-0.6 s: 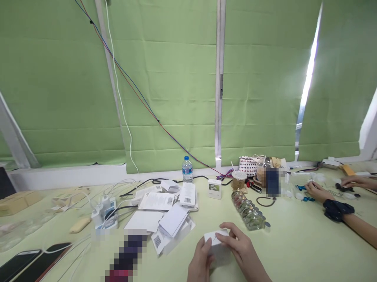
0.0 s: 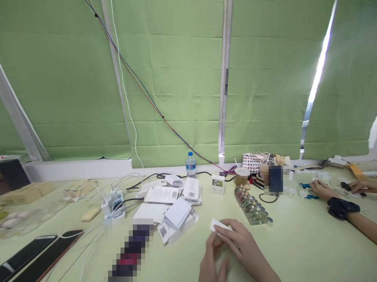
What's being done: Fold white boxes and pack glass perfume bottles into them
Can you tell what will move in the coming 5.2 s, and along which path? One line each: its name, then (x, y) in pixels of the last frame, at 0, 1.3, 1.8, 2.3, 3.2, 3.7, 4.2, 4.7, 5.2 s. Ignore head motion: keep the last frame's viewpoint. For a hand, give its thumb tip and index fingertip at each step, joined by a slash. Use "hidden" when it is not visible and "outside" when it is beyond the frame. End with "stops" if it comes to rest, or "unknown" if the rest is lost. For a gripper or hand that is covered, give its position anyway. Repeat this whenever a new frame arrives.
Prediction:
closed white perfume box with flower picture: (220, 230) (216, 191) (215, 187) (215, 187) stops
white cardboard box insert: (178, 213) (178, 213) (178, 213) (178, 213) (180, 216) (198, 212) (215, 210) (222, 219) (221, 209)
open white perfume carton with flower picture: (172, 230) (172, 230) (172, 230) (172, 230) (172, 230) (172, 230) (172, 230) (185, 222) (193, 220)
left hand: (224, 257)/(215, 232) (219, 206)/(204, 185) (216, 200)/(209, 184) (215, 202)/(206, 188) (175, 213)/(173, 213) (192, 205)/(193, 203) (209, 213)/(214, 213) (191, 223)/(186, 197) (195, 208)/(194, 196)
right hand: (225, 236)/(214, 227) (221, 198)/(225, 182) (219, 197)/(219, 184) (218, 195)/(217, 187) (206, 215)/(203, 221) (209, 208)/(204, 209) (221, 198)/(217, 193) (223, 202)/(223, 199) (218, 219)/(208, 213)

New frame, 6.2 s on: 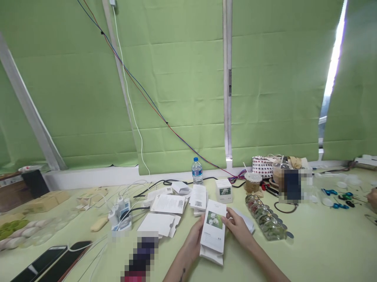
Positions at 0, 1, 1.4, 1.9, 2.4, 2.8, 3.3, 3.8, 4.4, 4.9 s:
open white perfume carton with flower picture: (214, 229) (211, 226) (205, 227) (202, 220) (209, 213) (210, 211) (209, 206) (210, 205) (208, 204) (207, 205)
left hand: (208, 214)/(214, 214) (223, 237)/(208, 203) (195, 222)/(212, 221) (193, 209)/(214, 211) (204, 212)/(206, 205) (211, 218)/(211, 209) (210, 220)/(211, 209) (211, 222)/(212, 208) (213, 224)/(212, 210) (213, 224)/(211, 213)
right hand: (222, 215)/(220, 209) (227, 210)/(218, 208) (231, 208)/(221, 208) (229, 217)/(222, 204) (224, 220)/(218, 215) (230, 215)/(220, 204) (229, 218)/(221, 205) (231, 216)/(224, 206) (229, 216)/(223, 207) (225, 220)/(221, 215)

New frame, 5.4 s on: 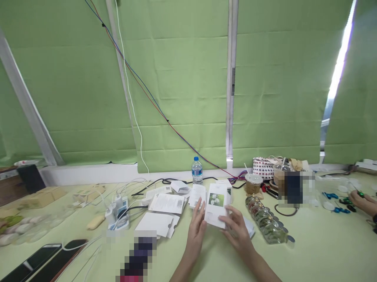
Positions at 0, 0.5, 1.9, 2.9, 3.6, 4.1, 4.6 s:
open white perfume carton with flower picture: (216, 207) (219, 219) (215, 225) (217, 230) (215, 229) (184, 225) (191, 227)
left hand: (206, 220)/(207, 204) (215, 223)/(211, 215) (209, 235)/(210, 211) (211, 226)/(208, 217) (215, 230)/(208, 219) (187, 214)/(196, 206) unknown
right hand: (224, 227)/(218, 221) (218, 253)/(207, 257) (224, 223)/(224, 228) (225, 221)/(225, 231) (235, 220)/(233, 214) (235, 221)/(233, 216) (233, 223)/(229, 222)

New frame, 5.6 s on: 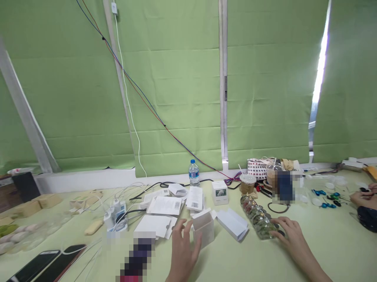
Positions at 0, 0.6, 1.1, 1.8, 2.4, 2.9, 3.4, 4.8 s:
white cardboard box insert: (233, 223) (229, 221) (228, 225) (227, 223) (230, 226) (230, 224) (231, 230) (197, 217)
open white perfume carton with flower picture: (204, 230) (203, 229) (203, 229) (203, 229) (203, 229) (203, 229) (203, 229) (204, 237)
left hand: (195, 233)/(193, 221) (229, 254)/(233, 253) (230, 236)/(227, 242) (230, 238)/(228, 224) (227, 242)/(231, 220) (226, 243)/(233, 228) (227, 247)/(236, 234) (198, 241)/(195, 220)
right hand: (271, 229)/(271, 224) (231, 233)/(232, 224) (235, 235)/(237, 229) (237, 234)/(242, 224) (239, 234)/(239, 216) (242, 234)/(240, 218) (249, 233)/(245, 216) (220, 204)/(215, 206)

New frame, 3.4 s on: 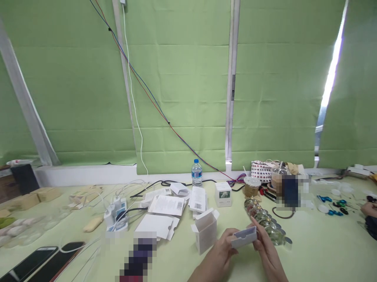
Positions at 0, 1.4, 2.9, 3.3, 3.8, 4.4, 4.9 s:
white cardboard box insert: (243, 237) (211, 219) (205, 230) (208, 230) (208, 229) (209, 227) (215, 215)
open white perfume carton with flower picture: (206, 231) (208, 240) (206, 240) (208, 238) (210, 242) (211, 240) (215, 230)
left hand: (233, 252)/(244, 239) (202, 244)/(199, 221) (201, 242)/(200, 224) (201, 243)/(205, 230) (204, 236)/(200, 224) (206, 240)/(205, 227) (208, 231)/(210, 222)
right hand: (256, 239)/(251, 220) (227, 207)/(221, 209) (215, 228)/(210, 227) (215, 227)/(212, 232) (217, 224)/(211, 225) (224, 221)/(216, 226) (227, 214)/(223, 224)

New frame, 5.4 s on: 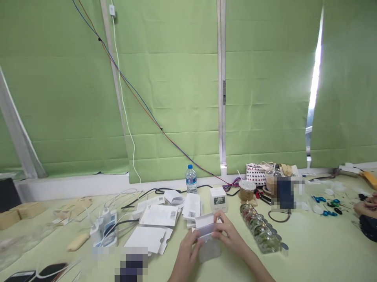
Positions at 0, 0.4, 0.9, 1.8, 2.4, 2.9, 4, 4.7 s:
white cardboard box insert: (206, 230) (209, 237) stops
round glass perfume bottle: (270, 244) (270, 244) (269, 241) (247, 262) (246, 261) (245, 261) (247, 273) outside
silver perfume cap: (284, 248) (284, 248) (284, 247) (285, 246) (272, 254) hidden (285, 258) (285, 258)
left hand: (203, 236)/(203, 243) (202, 245)/(199, 226) outside (240, 269)/(245, 254) (238, 269)/(241, 247) (238, 269)/(240, 246) (243, 275)/(250, 258) (250, 279)/(252, 259)
right hand: (212, 232)/(216, 239) (229, 228)/(225, 221) (278, 235)/(273, 232) (283, 246)/(286, 245) (272, 256)/(271, 254) (271, 261)/(259, 246) (261, 254)/(258, 251) (260, 257)/(256, 258)

